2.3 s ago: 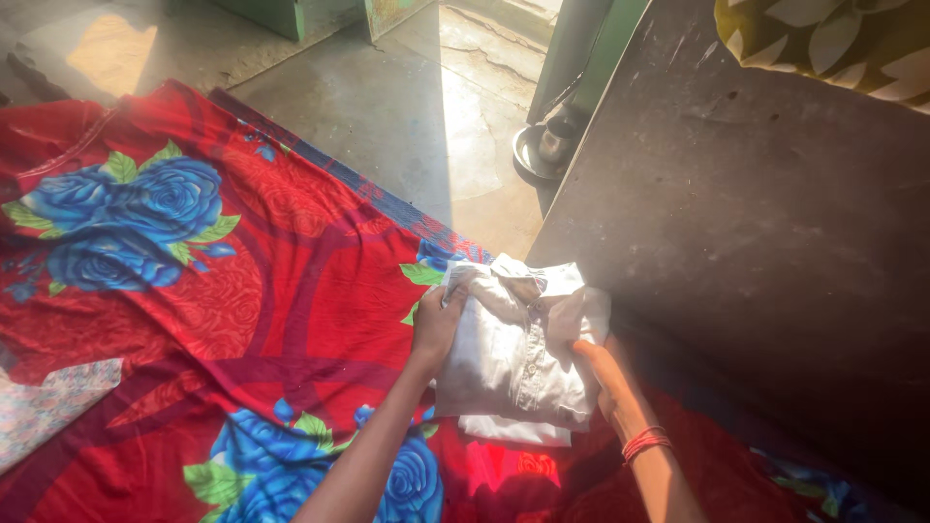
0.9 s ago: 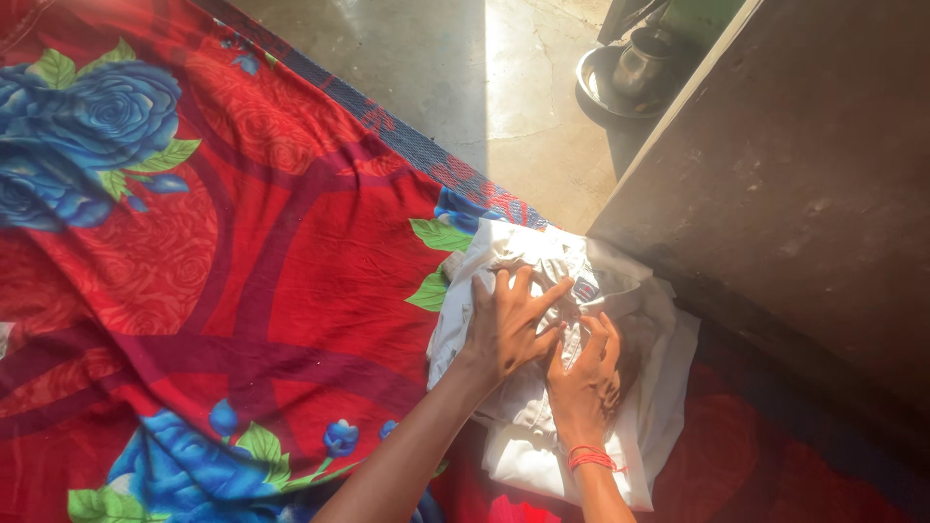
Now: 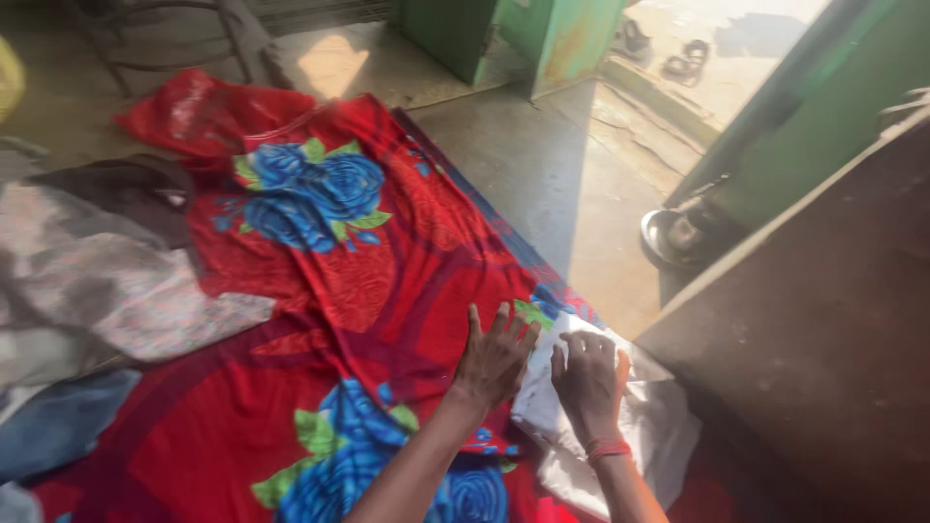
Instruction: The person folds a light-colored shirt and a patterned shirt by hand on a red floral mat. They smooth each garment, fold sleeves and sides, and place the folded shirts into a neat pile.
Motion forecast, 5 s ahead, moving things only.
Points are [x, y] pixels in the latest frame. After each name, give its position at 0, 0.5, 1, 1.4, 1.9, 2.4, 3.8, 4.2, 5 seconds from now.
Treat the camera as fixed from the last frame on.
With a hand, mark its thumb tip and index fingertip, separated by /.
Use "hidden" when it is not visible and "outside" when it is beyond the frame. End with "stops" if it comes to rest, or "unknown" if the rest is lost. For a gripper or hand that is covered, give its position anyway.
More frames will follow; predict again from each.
multicolored patterned shirt: [109, 283] [109, 283] outside outside outside outside [28, 274] outside outside
left hand: [519, 357]/[530, 321] [41, 390]/[33, 342] outside outside outside outside outside unknown
right hand: [552, 347]/[560, 336] [78, 370]/[83, 349] outside outside outside outside outside outside outside

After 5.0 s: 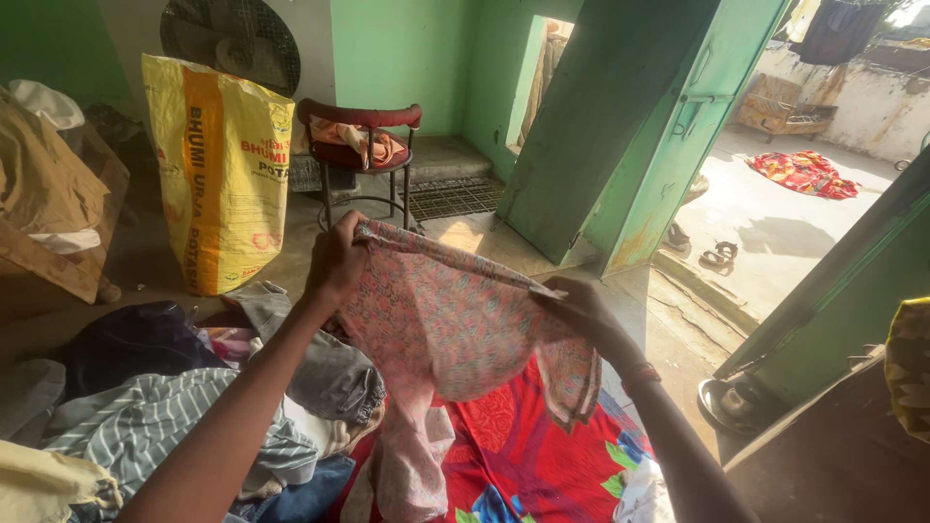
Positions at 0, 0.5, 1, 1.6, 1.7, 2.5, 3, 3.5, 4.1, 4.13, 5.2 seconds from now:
multicolored patterned shirt: [443, 331] [471, 401] [511, 202] [523, 305] [512, 352] [516, 427] [504, 405] [566, 174] [530, 304] [525, 320] [484, 457]
left hand: [362, 240]/[368, 233] [382, 318]/[377, 314] [418, 89]/[405, 105] [410, 251]/[423, 252] [402, 307]/[410, 311] [406, 376]/[418, 362] [413, 371]/[417, 375] [493, 32]/[502, 13] [437, 299]/[436, 309] [426, 326]/[431, 329] [351, 521]/[343, 508]
right hand: [534, 300]/[530, 292] [586, 366]/[581, 364] [692, 135]/[692, 115] [674, 313]/[674, 303] [654, 375]/[649, 368] [644, 435]/[634, 430] [611, 434]/[625, 426] [783, 69]/[769, 55] [637, 367]/[653, 372] [627, 390]/[642, 394] outside

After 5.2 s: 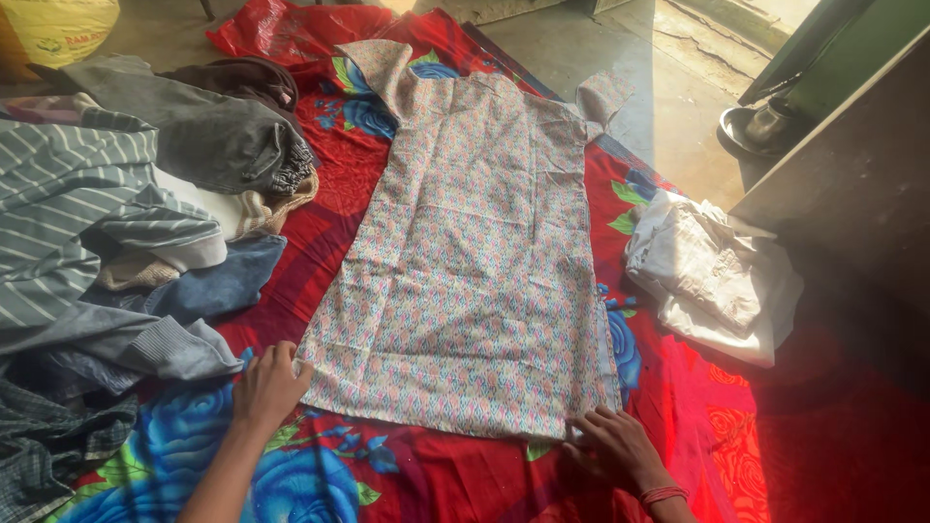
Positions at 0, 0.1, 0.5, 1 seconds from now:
left hand: [299, 367]/[284, 354] [306, 360]/[277, 349] [290, 353]/[290, 359] [317, 326]/[295, 306]
right hand: [573, 436]/[580, 422] [578, 406]/[592, 401] [597, 385]/[610, 397] [611, 350]/[610, 332]

